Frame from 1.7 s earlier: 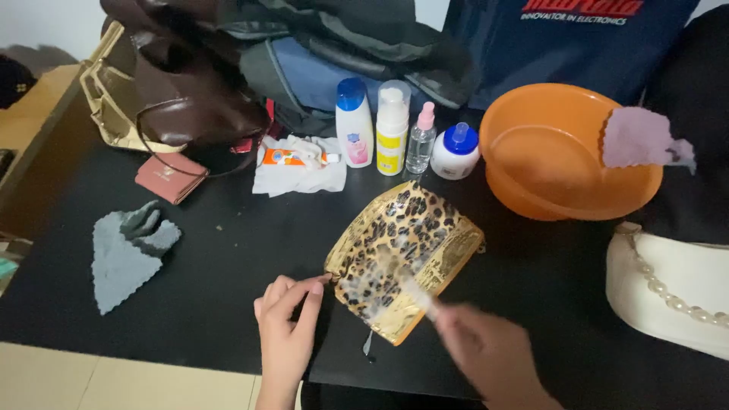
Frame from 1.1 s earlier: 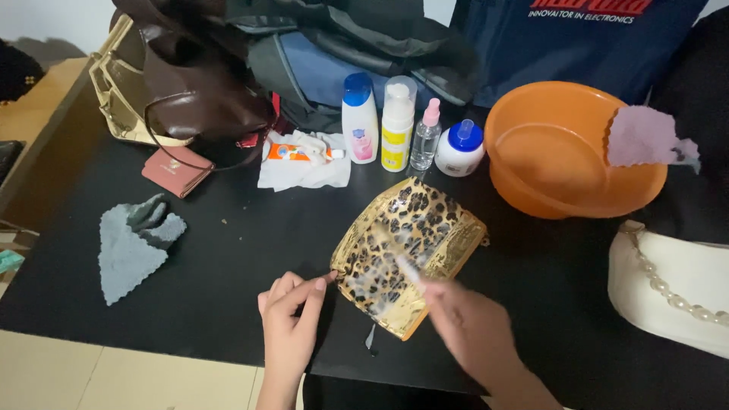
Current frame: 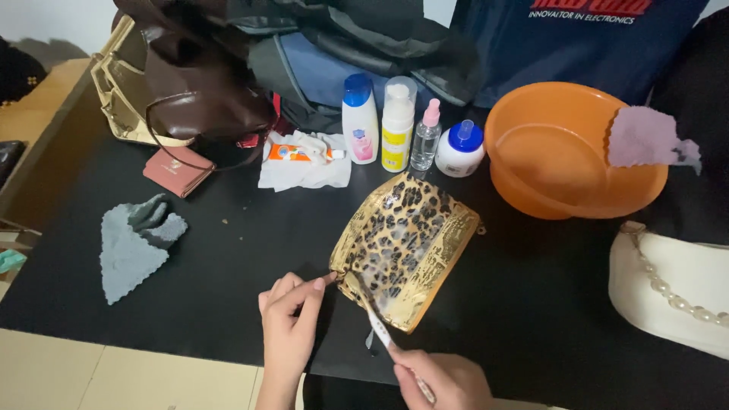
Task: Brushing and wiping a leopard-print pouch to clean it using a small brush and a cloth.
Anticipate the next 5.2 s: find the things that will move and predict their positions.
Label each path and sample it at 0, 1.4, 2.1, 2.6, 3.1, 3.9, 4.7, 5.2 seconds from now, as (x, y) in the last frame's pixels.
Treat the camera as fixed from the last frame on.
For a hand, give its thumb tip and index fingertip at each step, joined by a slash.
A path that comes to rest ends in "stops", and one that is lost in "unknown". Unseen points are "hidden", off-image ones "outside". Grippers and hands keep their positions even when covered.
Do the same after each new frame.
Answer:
white toothbrush: (380, 329) (463, 223) (456, 213) (464, 205) (444, 222) (437, 218) (458, 216) (468, 219)
left hand: (321, 283)/(338, 278) (292, 286)/(272, 327) (299, 291)/(276, 330) (299, 292)/(281, 332) (302, 291)/(281, 329) stops
right hand: (395, 370)/(390, 353) (478, 240)/(467, 222) (477, 231)/(468, 213) (489, 220)/(472, 202) (474, 234)/(455, 221) (461, 231)/(444, 216) (481, 233)/(468, 218) (495, 235)/(482, 216)

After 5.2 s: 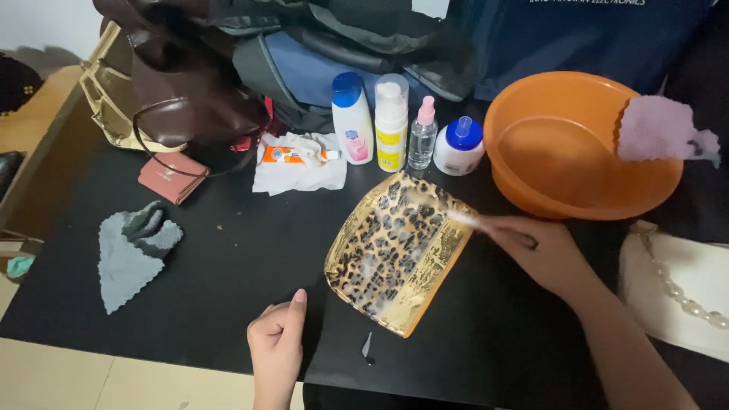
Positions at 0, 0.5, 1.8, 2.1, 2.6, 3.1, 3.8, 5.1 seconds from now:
white toothbrush: (467, 220) (481, 230) (466, 250) (472, 245) (475, 245) (475, 263) (449, 283) (412, 252)
right hand: (495, 237)/(482, 217) (503, 247)/(489, 228) (504, 261)/(486, 246) (505, 252)/(491, 238) (504, 252)/(489, 241) (511, 274)/(494, 263) (481, 292)/(462, 281) (433, 272)/(415, 255)

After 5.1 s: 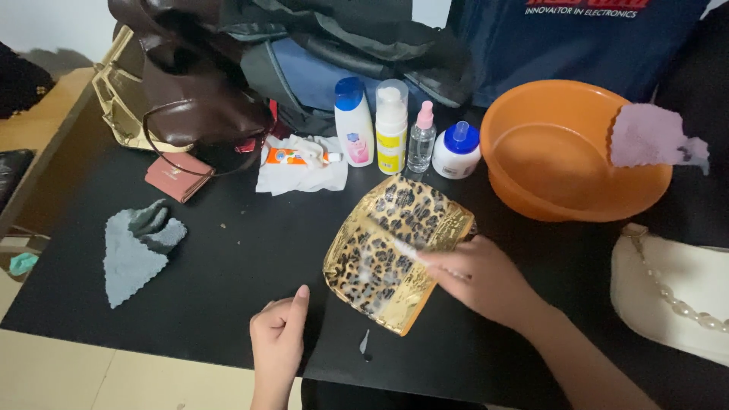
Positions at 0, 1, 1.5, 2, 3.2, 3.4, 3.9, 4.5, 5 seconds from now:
white toothbrush: (410, 252) (388, 284) (399, 274) (396, 282) (399, 279) (403, 294) (439, 246) (418, 276) (454, 237)
left hand: (304, 291)/(281, 332) (311, 287)/(321, 280) (327, 291)/(319, 283) (318, 279)/(319, 284) (316, 278)/(321, 286) (311, 279)/(315, 294) (331, 286)/(319, 290) (329, 283)/(302, 320) (324, 280)/(299, 320)
right hand: (430, 271)/(413, 255) (420, 304)/(401, 288) (427, 295)/(411, 280) (426, 299)/(405, 286) (432, 290)/(410, 283) (436, 303)/(412, 294) (471, 270)/(453, 254) (449, 290)/(425, 280) (479, 265)/(466, 244)

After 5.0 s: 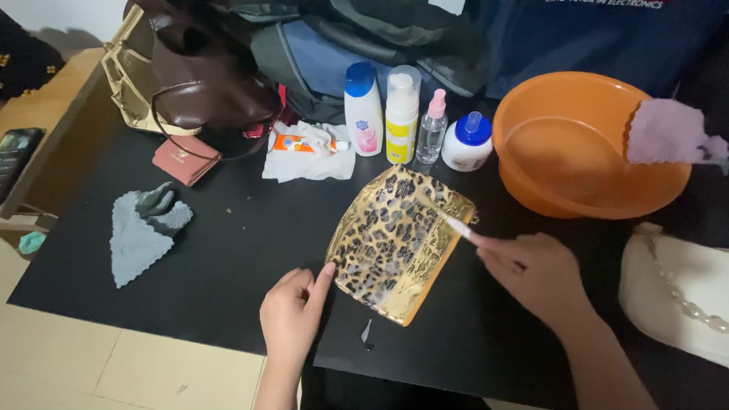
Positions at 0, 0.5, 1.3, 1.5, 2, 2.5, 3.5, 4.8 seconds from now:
white toothbrush: (461, 229) (428, 303) (441, 308) (475, 250) (425, 308) (425, 303) (413, 290) (424, 228)
right hand: (485, 258)/(473, 236) (463, 327)/(438, 309) (479, 332)/(458, 313) (501, 282)/(487, 258) (460, 331)/(435, 312) (459, 322)/(438, 309) (443, 313)/(424, 294) (456, 250)/(434, 234)

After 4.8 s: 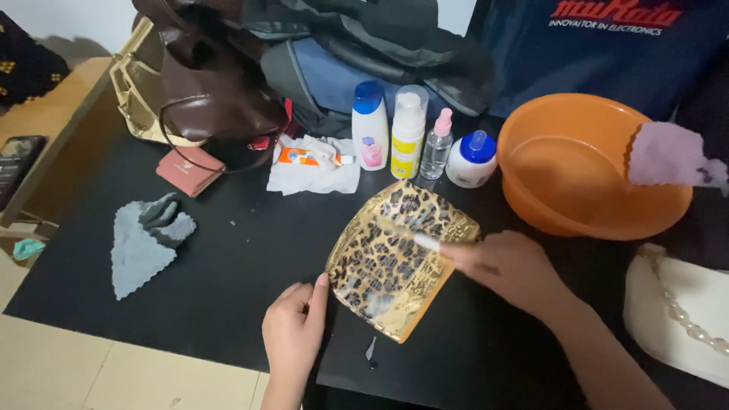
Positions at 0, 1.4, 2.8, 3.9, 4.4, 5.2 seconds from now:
white toothbrush: (429, 243) (467, 249) (485, 243) (447, 274) (408, 336) (406, 338)
right hand: (462, 266)/(439, 249) (496, 272)/(481, 251) (512, 269)/(499, 247) (475, 304)/(457, 286) (439, 372)/(420, 343) (436, 371)/(421, 344)

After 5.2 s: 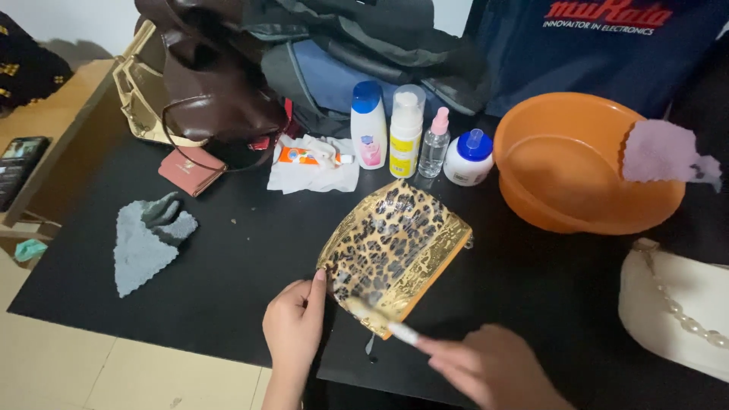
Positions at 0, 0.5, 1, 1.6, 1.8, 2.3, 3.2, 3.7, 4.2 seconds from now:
white toothbrush: (404, 334) (458, 273) (477, 252) (420, 293) (426, 263) (432, 223) (402, 252) (376, 294) (374, 313)
right hand: (434, 366)/(419, 339) (483, 308)/(471, 282) (495, 291)/(490, 265) (451, 313)/(427, 294) (454, 290)/(436, 267) (454, 245)/(440, 230) (428, 278)/(410, 258) (401, 330)/(387, 295) (403, 344)/(385, 315)

